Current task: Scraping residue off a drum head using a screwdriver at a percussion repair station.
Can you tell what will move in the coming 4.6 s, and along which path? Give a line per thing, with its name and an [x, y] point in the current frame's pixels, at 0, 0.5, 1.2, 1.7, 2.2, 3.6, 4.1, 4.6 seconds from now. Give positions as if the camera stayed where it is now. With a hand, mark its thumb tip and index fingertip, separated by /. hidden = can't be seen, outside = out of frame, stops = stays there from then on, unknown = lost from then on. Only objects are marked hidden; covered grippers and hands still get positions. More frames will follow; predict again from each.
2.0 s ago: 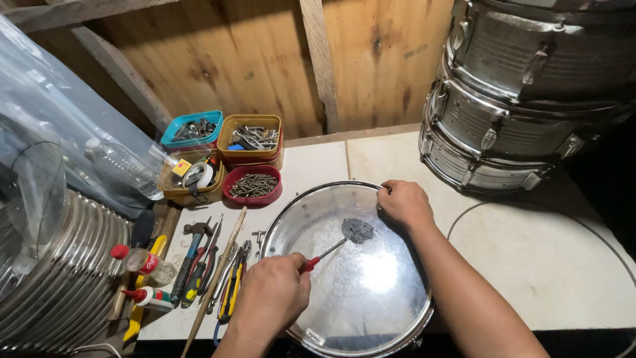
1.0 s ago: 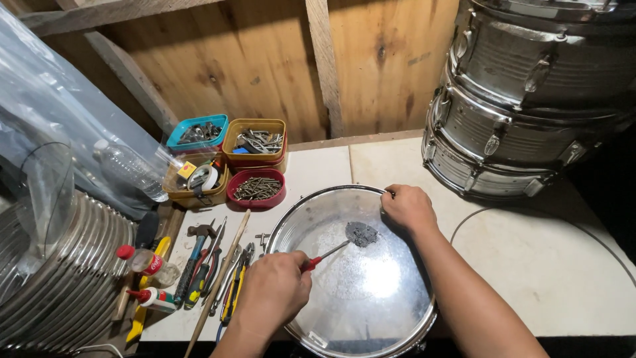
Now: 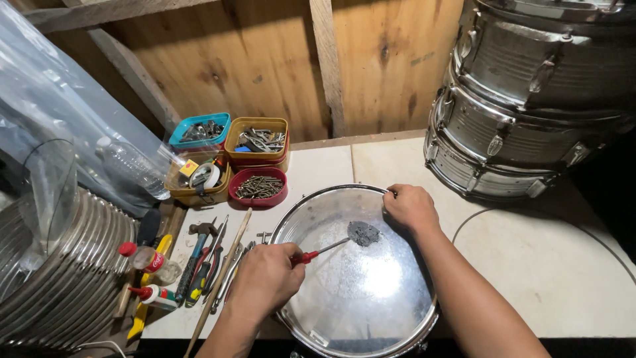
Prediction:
red-handled screwdriver: [313, 255] [312, 253] [312, 255] [310, 256] [286, 246] hidden [292, 293] [303, 283]
clear-headed drum with a dark residue patch: [354, 271] [354, 272] [354, 271] [354, 273] [358, 272] [370, 275] [362, 279] [361, 278]
left hand: [300, 265]/[300, 262] [299, 268]/[297, 260] [300, 263]/[299, 259] [300, 265]/[298, 260] [280, 262]/[276, 262] unknown
right hand: [392, 196]/[388, 195] [392, 196]/[389, 193] [392, 196]/[388, 194] [391, 198]/[387, 196] [427, 227]/[426, 213] [398, 194]/[408, 197] [385, 189]/[386, 189] [386, 188]/[385, 190]

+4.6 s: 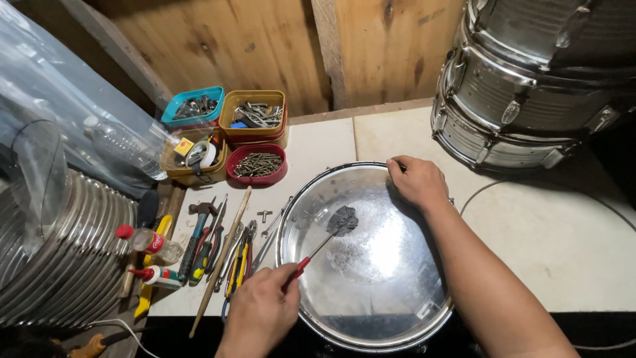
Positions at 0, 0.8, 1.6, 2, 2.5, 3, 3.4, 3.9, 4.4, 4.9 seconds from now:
red-handled screwdriver: [305, 263] [298, 265] [303, 253] [309, 261] [304, 258] [297, 250] [289, 253] [279, 245] [285, 261] [283, 256]
left hand: [295, 283]/[297, 265] [288, 282]/[287, 270] [295, 270]/[296, 257] [296, 281]/[300, 273] [285, 290]/[292, 264] [277, 265]/[280, 259] [263, 260]/[274, 269] [264, 270]/[261, 249] [265, 279]/[267, 263] [265, 278]/[268, 262]

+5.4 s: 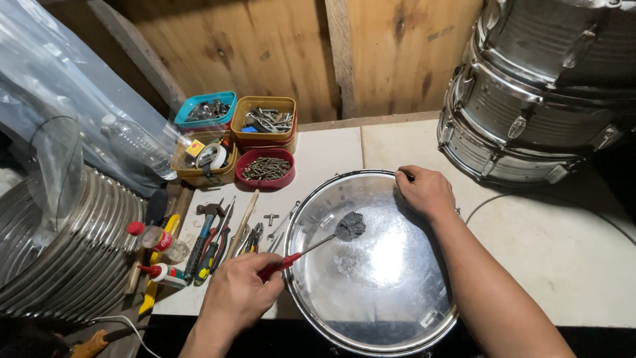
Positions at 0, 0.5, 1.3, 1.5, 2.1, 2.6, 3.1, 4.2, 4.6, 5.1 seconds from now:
red-handled screwdriver: [294, 258] [293, 251] [291, 251] [300, 242] [291, 247] [288, 248] [289, 246] [291, 251] [289, 246] [290, 251]
left hand: [277, 273]/[282, 260] [276, 271]/[280, 256] [277, 267]/[281, 254] [280, 261]/[289, 246] [271, 261]/[276, 249] [266, 262]/[273, 249] [269, 261]/[275, 248] [274, 266]/[280, 255] [270, 265]/[273, 250] [276, 264]/[278, 255]

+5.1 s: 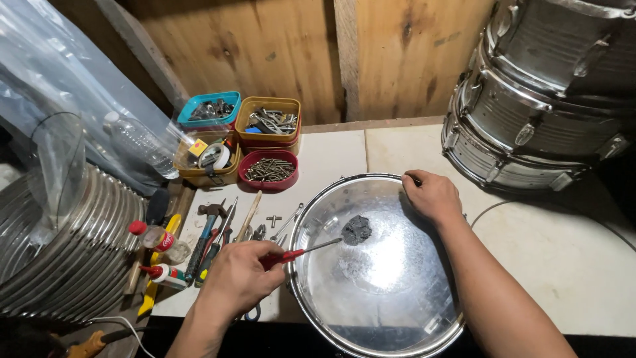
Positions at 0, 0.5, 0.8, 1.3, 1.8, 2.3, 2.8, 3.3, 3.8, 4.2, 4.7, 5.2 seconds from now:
red-handled screwdriver: [296, 254] [301, 250] [296, 252] [301, 248] [295, 246] [311, 241] [308, 240] [295, 250] [297, 248] [298, 248] [294, 256] [302, 258]
left hand: [281, 267]/[283, 258] [286, 265]/[289, 252] [280, 266]/[284, 255] [286, 262]/[287, 252] [279, 261]/[279, 249] [293, 256]/[297, 240] [291, 256]/[298, 240] [277, 266]/[279, 253] [282, 263]/[285, 252] [284, 262]/[285, 251] [276, 271]/[280, 258] [287, 274]/[289, 263]
right hand: [407, 178]/[405, 176] [406, 179]/[406, 176] [407, 178]/[405, 176] [408, 178]/[406, 177] [407, 179]/[405, 178] [408, 177]/[408, 171] [375, 231]/[358, 227] [371, 223]/[367, 215] [398, 183]/[400, 179] [406, 185]/[405, 183] [405, 187]/[412, 195] [405, 186]/[410, 192]

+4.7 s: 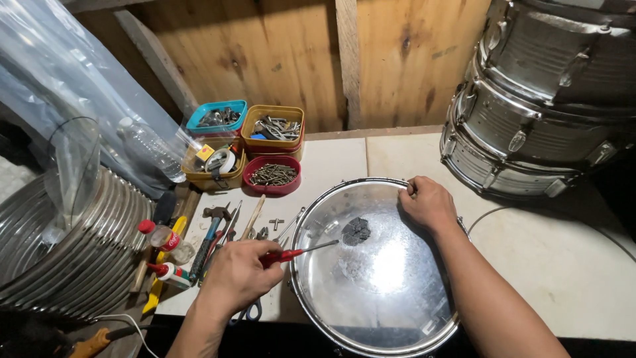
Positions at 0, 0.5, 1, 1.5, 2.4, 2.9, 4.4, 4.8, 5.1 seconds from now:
red-handled screwdriver: [295, 253] [303, 255] [302, 252] [302, 261] [308, 258] [305, 264] [308, 262] [310, 258] [308, 267]
left hand: [279, 266]/[282, 255] [289, 269]/[291, 260] [294, 269]/[293, 251] [286, 276]/[287, 269] [295, 279]/[297, 261] [290, 282]/[289, 271] [295, 280]/[291, 275] [298, 276]/[299, 264] [295, 287]/[296, 272]

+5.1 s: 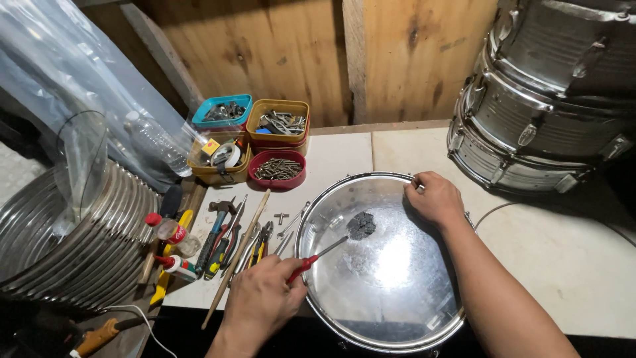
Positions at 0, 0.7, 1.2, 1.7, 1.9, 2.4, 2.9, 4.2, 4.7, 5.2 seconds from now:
red-handled screwdriver: [312, 260] [316, 257] [312, 260] [315, 257] [312, 256] [313, 263] [314, 260] [322, 260] [321, 266] [325, 263]
left hand: [299, 279]/[301, 265] [306, 276]/[306, 265] [298, 283]/[300, 264] [305, 277]/[306, 261] [299, 277]/[300, 260] [300, 285]/[301, 268] [302, 284]/[301, 266] [313, 280]/[312, 270] [310, 286]/[312, 274] [315, 283]/[312, 276]

